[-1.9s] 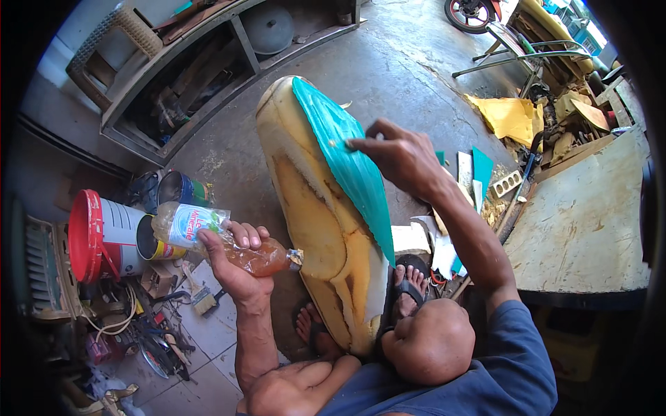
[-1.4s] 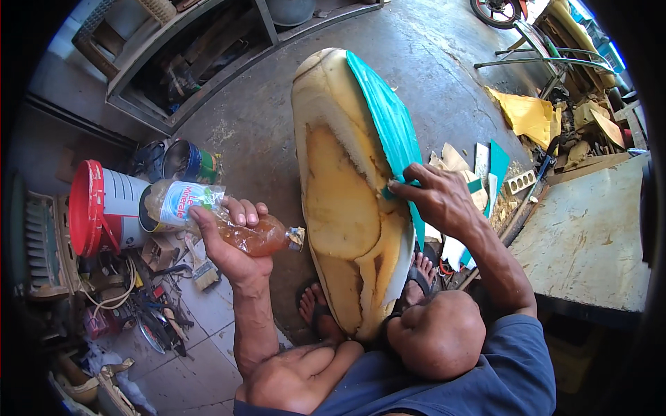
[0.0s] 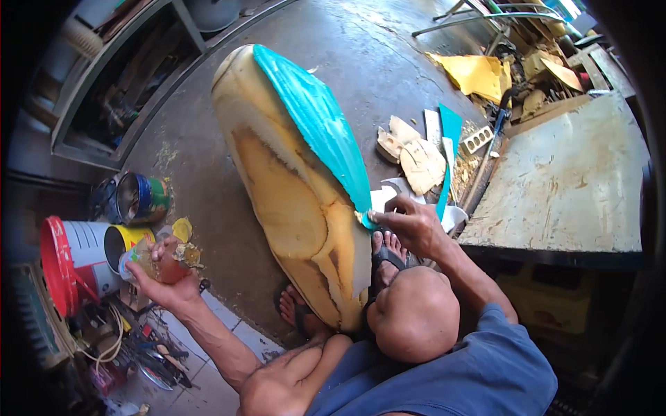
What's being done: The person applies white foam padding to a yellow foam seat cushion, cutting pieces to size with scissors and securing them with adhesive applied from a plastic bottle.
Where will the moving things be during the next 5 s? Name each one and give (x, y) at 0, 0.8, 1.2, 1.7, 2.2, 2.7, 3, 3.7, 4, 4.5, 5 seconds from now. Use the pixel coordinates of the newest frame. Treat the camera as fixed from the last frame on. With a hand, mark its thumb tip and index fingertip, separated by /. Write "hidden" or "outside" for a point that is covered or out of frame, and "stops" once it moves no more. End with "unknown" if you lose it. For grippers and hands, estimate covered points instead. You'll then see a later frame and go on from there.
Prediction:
plastic bottle of amber adhesive: (158, 261) (176, 247) (159, 264) (187, 275) (200, 298) (205, 293) stops
large tapered teal foam sheet: (317, 123) (317, 123) (317, 123) (317, 123) (317, 123) (317, 123) (317, 123) (352, 118) (274, 66) (265, 147) (199, 190)
small teal foam applicator strip: (369, 218) (364, 208) (283, 246) (359, 132) (373, 215) (378, 191) (394, 168) (386, 200) (383, 211) (360, 223) (395, 230)
left hand: (126, 263)/(146, 250) (133, 245)/(161, 233) (135, 263)/(162, 249) (166, 271)/(179, 257) (184, 286)/(192, 286) (259, 197)/(260, 186) (329, 164)/(315, 165) (310, 92)/(306, 109) (159, 53)/(169, 54) (146, 169)/(149, 173) (185, 208)/(187, 210)
right hand: (392, 220)/(372, 214) (364, 205)/(353, 192) (262, 217)/(246, 213) (371, 138)/(356, 135) (387, 227)/(369, 222) (379, 199)/(364, 184) (396, 155)/(385, 144) (383, 194)/(374, 183) (372, 221)/(360, 210) (375, 235)/(362, 225) (387, 218)/(381, 206)

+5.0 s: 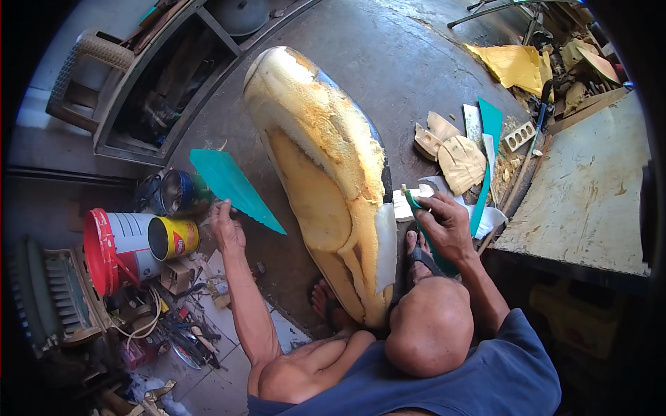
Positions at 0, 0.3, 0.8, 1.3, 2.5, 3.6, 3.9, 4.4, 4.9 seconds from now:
plastic bottle of amber adhesive: (220, 285) (220, 285) (220, 285) (199, 269) (205, 245) (197, 256) (186, 258) (169, 239) (170, 244)
large tapered teal foam sheet: (233, 187) (251, 201) stops
small teal foam applicator strip: (427, 231) (417, 224) (395, 213) (367, 231) (386, 224) (374, 225) (365, 235) (316, 37) (305, 191)
left hand: (227, 201)/(229, 203) (240, 249)/(238, 254) (228, 272)/(233, 287) (248, 241)/(238, 255) (184, 240)/(208, 242) (179, 251)/(202, 250) (182, 249)/(204, 247) (186, 246)/(209, 244) (163, 246)/(184, 237)
right hand: (419, 218)/(414, 205) (427, 204)/(424, 188) (383, 190)/(376, 180) (344, 219)/(337, 206) (404, 224)/(389, 214) (392, 231)/(377, 224) (378, 220)/(364, 216) (286, 39)/(275, 40) (294, 178)/(286, 174)

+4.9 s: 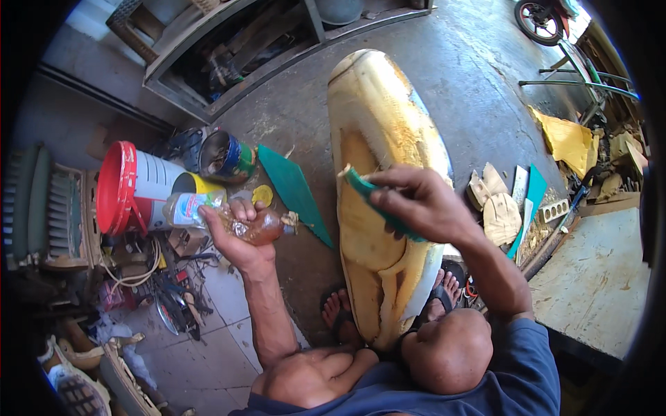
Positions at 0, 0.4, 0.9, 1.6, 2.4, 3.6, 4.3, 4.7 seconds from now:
plastic bottle of amber adhesive: (229, 217) (210, 226) (234, 224) (247, 220) (244, 225) (229, 222) (246, 221) (254, 214)
small teal foam applicator strip: (383, 206) (329, 264) (420, 93) (411, 68) (387, 69) (355, 254) (420, 74) (462, 127)
left hand: (199, 209)/(226, 207) (179, 223)/(217, 224) (205, 215)/(233, 216) (217, 211)/(244, 211) (218, 212)/(244, 215) (199, 215)/(231, 214) (222, 215)/(250, 222) (228, 205)/(257, 214)
right hand: (378, 190)/(367, 181) (301, 227)/(293, 227) (395, 59)/(390, 53) (371, 48)/(368, 45) (366, 52)/(356, 56) (328, 223)/(323, 222) (385, 52)/(376, 50) (434, 104)/(421, 97)

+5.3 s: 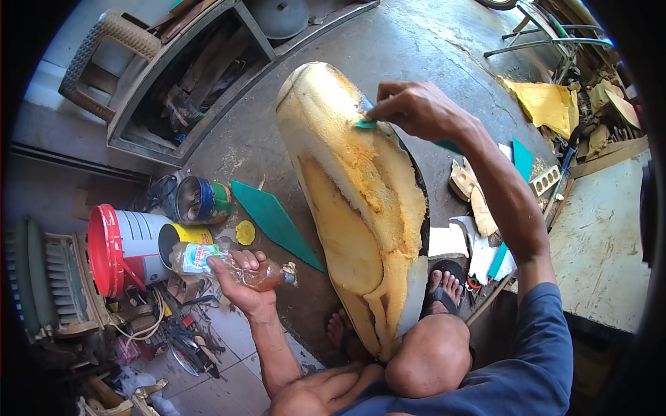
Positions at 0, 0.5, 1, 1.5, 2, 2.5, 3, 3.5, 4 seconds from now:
plastic bottle of amber adhesive: (231, 266) (228, 276) (201, 279) (215, 283) (222, 276) (223, 278) (230, 272) (205, 279) (213, 285)
small teal foam applicator strip: (411, 133) (389, 96) (339, 282) (371, 129) (384, 106) (376, 84) (410, 136) (339, 291) (358, 161)
left hand: (205, 264)/(232, 263) (198, 274)/(229, 276) (168, 283)/(198, 271) (184, 282)/(210, 275) (186, 273)/(215, 272) (192, 271)/(221, 271) (194, 265)/(221, 263) (171, 281)/(201, 269) (187, 284)/(216, 281)
right hand: (372, 112)/(356, 109) (365, 90)/(352, 91) (297, 259)/(293, 257) (328, 92)/(310, 76) (361, 90)/(348, 89) (347, 83)/(332, 82) (417, 127)/(400, 132) (302, 268)/(297, 259) (324, 133)/(308, 123)

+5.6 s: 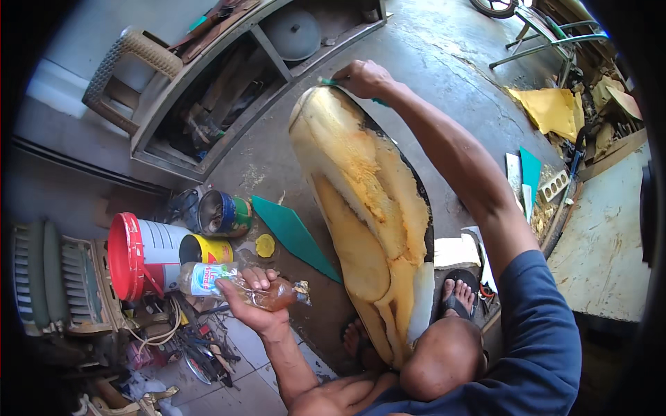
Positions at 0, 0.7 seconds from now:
small teal foam applicator strip: (357, 92) (371, 142)
right hand: (338, 79)/(326, 76) (377, 136)/(366, 140)

